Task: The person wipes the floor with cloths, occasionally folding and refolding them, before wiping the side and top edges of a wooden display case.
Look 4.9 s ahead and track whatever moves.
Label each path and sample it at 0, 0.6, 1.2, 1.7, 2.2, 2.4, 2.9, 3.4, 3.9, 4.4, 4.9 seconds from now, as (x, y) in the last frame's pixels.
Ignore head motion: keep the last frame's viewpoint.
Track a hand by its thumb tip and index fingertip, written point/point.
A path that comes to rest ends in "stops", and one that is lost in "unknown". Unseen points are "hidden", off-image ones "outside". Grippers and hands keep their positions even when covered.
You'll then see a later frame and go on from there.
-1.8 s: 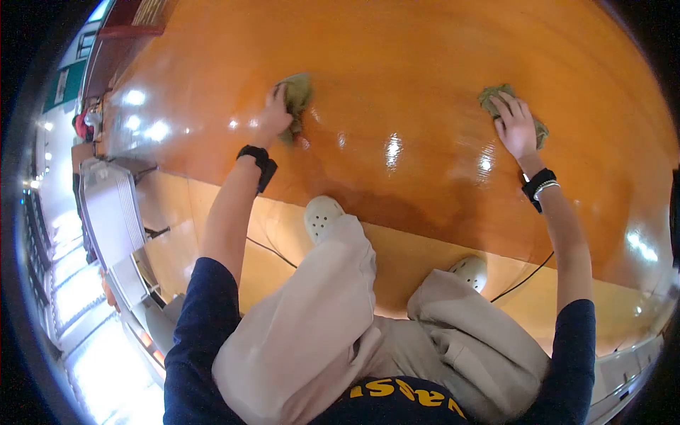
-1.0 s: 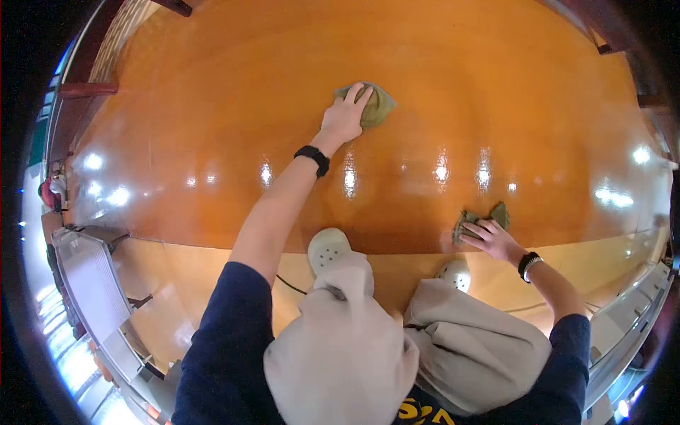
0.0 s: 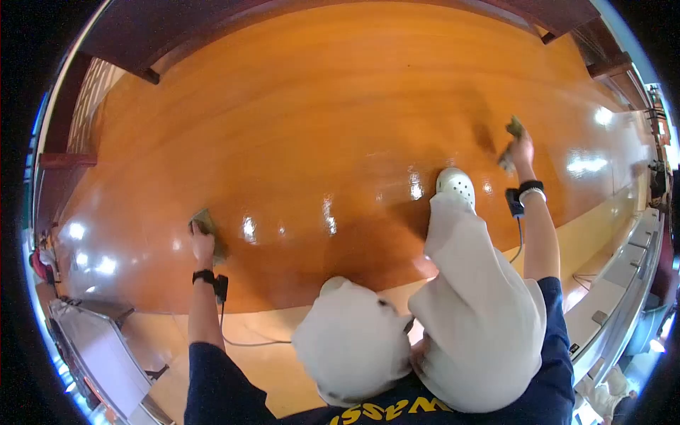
olive green cloth with gray edge: (205, 229) (221, 239) (295, 247) (327, 133) (399, 87) (366, 78) (385, 105) (379, 89) (338, 80) (350, 85) (347, 86)
olive green cloth: (512, 138) (415, 92) (375, 44) (561, 165) (420, 80) (389, 108) (548, 151) (409, 90) (452, 105) (519, 110) (394, 81)
left hand: (205, 239)/(193, 222) (222, 251)/(208, 241) (289, 249)/(282, 238) (328, 137)/(302, 116) (391, 90)/(387, 73) (363, 82)/(363, 65) (384, 126)/(388, 101) (371, 96)/(383, 84) (340, 97)/(329, 79) (349, 100)/(342, 84) (342, 97)/(338, 87)
right hand: (516, 142)/(517, 124) (423, 118)/(415, 95) (398, 58)/(383, 45) (555, 165)/(559, 160) (435, 106)/(428, 93) (413, 124)/(398, 112) (540, 156)/(548, 148) (427, 109)/(414, 95) (461, 132)/(454, 113) (515, 126)/(518, 110) (412, 90)/(401, 79)

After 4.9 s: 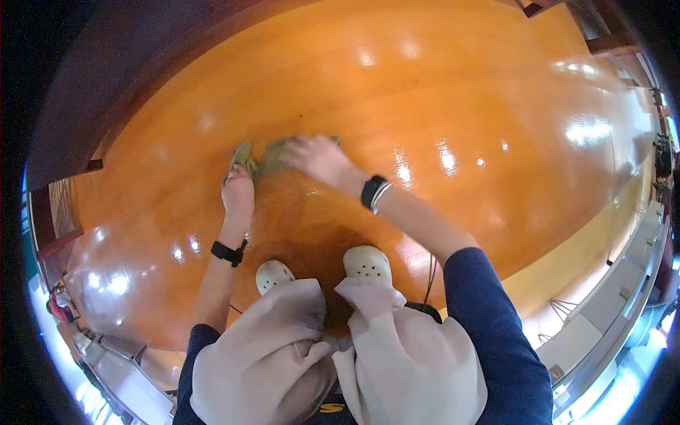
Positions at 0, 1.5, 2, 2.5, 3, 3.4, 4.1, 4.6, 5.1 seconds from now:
olive green cloth with gray edge: (243, 161) (261, 155) (320, 151) (219, 132) (356, 164) (197, 135) (320, 95) (179, 148) (210, 75)
olive green cloth: (283, 155) (340, 96) (476, 128) stops
left hand: (240, 179)/(234, 168) (244, 171)/(249, 155) (307, 174)/(319, 151) (211, 150)/(210, 136) (336, 181)/(350, 162) (192, 151)/(187, 137) (305, 117)/(320, 95) (175, 164)/(172, 147) (236, 52)/(219, 53)
right hand: (308, 159)/(290, 150) (372, 113)/(351, 99) (480, 150)/(481, 131) stops

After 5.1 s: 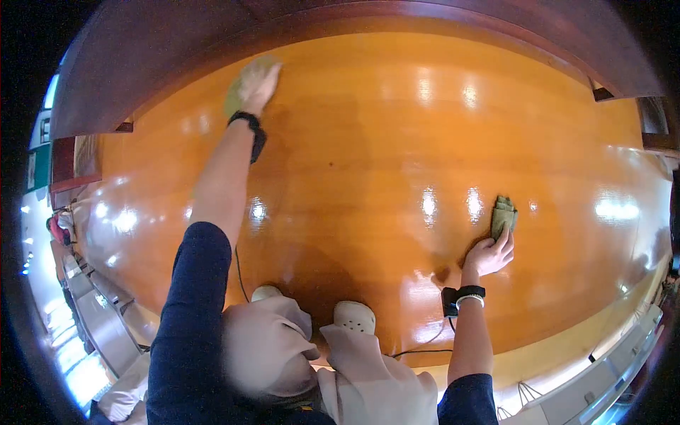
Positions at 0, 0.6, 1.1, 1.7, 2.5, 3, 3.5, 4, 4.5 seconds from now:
olive green cloth with gray edge: (249, 85) (370, 217) (219, 170) (224, 192) (189, 202) (243, 241) (239, 231) (205, 164) (188, 199)
olive green cloth: (504, 218) (503, 220) (396, 188) (436, 159) (472, 194) (473, 193) (471, 197) (475, 195) (453, 190)
left hand: (279, 68)/(263, 61) (362, 246)/(382, 237) (224, 178)/(216, 163) (232, 201)/(218, 186) (198, 206)/(185, 192) (240, 258)/(233, 234) (237, 244)/(232, 220) (205, 180)/(200, 159) (192, 200)/(182, 187)
right hand: (495, 242)/(507, 225) (496, 241)/(508, 227) (384, 207)/(400, 199) (424, 174)/(441, 173) (462, 191)/(479, 191) (463, 193)/(483, 185) (460, 194)/(480, 195) (464, 194)/(482, 193) (440, 194)/(461, 182)

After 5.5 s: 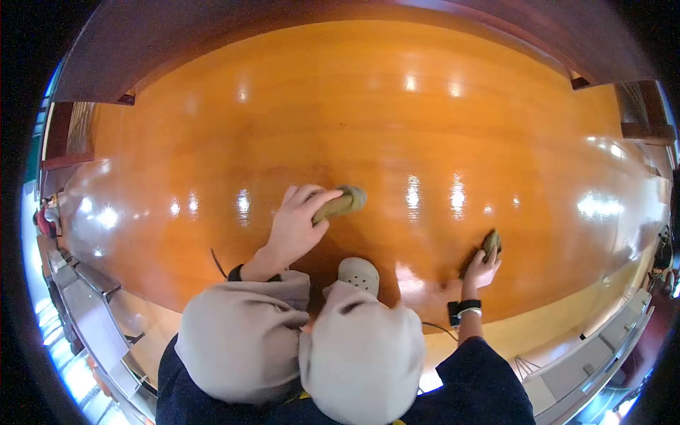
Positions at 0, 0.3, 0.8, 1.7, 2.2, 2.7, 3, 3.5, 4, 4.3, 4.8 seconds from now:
olive green cloth with gray edge: (340, 203) (349, 174) (379, 114) (353, 39) (229, 58) (241, 67) (247, 74) (248, 73) (250, 72) (280, 43) (300, 31)
olive green cloth: (490, 246) (485, 253) (487, 256) (520, 236) (398, 47) (433, 49) (509, 70) (393, 60) (527, 113) (398, 57) (495, 80)
left hand: (317, 216)/(332, 191) (331, 193)/(352, 156) (379, 111)/(383, 100) (349, 60)/(362, 45) (239, 67)/(231, 54) (254, 75)/(243, 65) (262, 84)/(252, 70) (262, 82)/(250, 69) (263, 81)/(250, 67) (296, 55)/(283, 42) (315, 43)/(310, 24)
right hand: (481, 250)/(493, 243) (479, 260)/(490, 252) (479, 263)/(492, 255) (515, 238)/(527, 228) (392, 65)/(396, 42) (434, 40)/(435, 44) (499, 68)/(508, 63) (406, 76)/(398, 58) (519, 108)/(532, 107) (407, 74)/(407, 53) (494, 91)/(497, 75)

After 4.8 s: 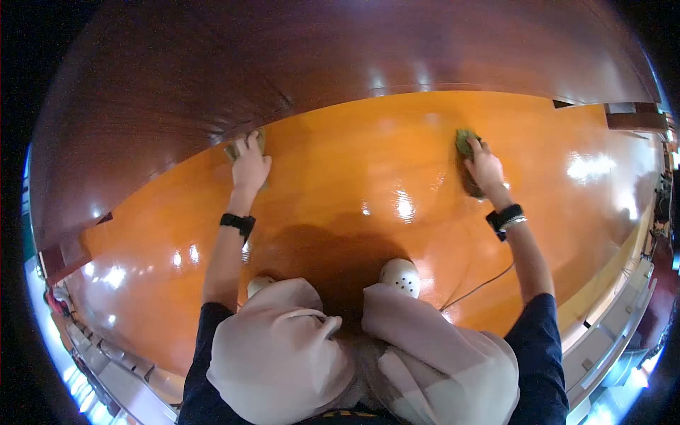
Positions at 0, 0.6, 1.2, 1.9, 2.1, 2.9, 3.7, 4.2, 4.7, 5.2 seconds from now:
olive green cloth with gray edge: (245, 146) (172, 196) (333, 141) (243, 145) (299, 131) (297, 152) (351, 210) (253, 170) stops
olive green cloth: (467, 148) (363, 164) (366, 165) (366, 166) (366, 165) (366, 165) (364, 166) (404, 148) (283, 192) (479, 120)
left hand: (265, 156)/(253, 133) (179, 191)/(162, 188) (328, 164)/(337, 137) (255, 133)/(245, 123) (309, 156)/(303, 129) (287, 175)/(298, 149) (346, 240)/(363, 214) (262, 189)/(247, 160) stops
right hand: (467, 162)/(470, 141) (359, 186)/(363, 162) (362, 184)/(364, 165) (363, 184)/(365, 165) (364, 184)/(366, 165) (363, 184)/(365, 165) (371, 185)/(361, 167) (405, 165)/(404, 147) (301, 203)/(288, 195) (480, 129)/(477, 109)

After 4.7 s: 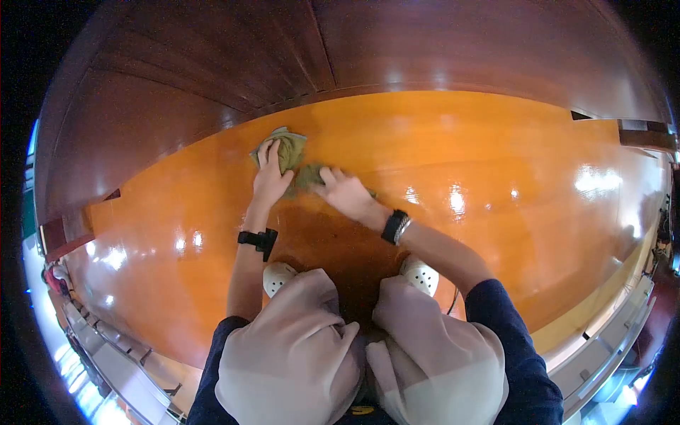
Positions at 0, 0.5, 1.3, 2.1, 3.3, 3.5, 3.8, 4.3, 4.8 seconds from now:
olive green cloth with gray edge: (280, 152) (280, 152) (279, 152) (282, 150) (284, 152) (285, 152) (329, 175) (360, 175) (347, 217)
olive green cloth: (311, 177) (504, 124) (445, 107) (540, 210) (529, 235) (452, 224) (465, 274) (535, 226) (394, 130)
left hand: (288, 171)/(277, 141) (284, 170)/(275, 139) (281, 171)/(274, 138) (287, 170)/(280, 136) (289, 171)/(285, 140) (288, 171)/(284, 140) (328, 199)/(335, 166) (346, 194)/(368, 167) (346, 240)/(348, 211)
right hand: (329, 190)/(316, 181) (504, 133)/(503, 114) (450, 103)/(444, 95) (538, 211)/(545, 204) (517, 242)/(528, 231) (446, 249)/(448, 228) (460, 289)/(463, 276) (529, 223)/(540, 218) (404, 150)/(394, 134)

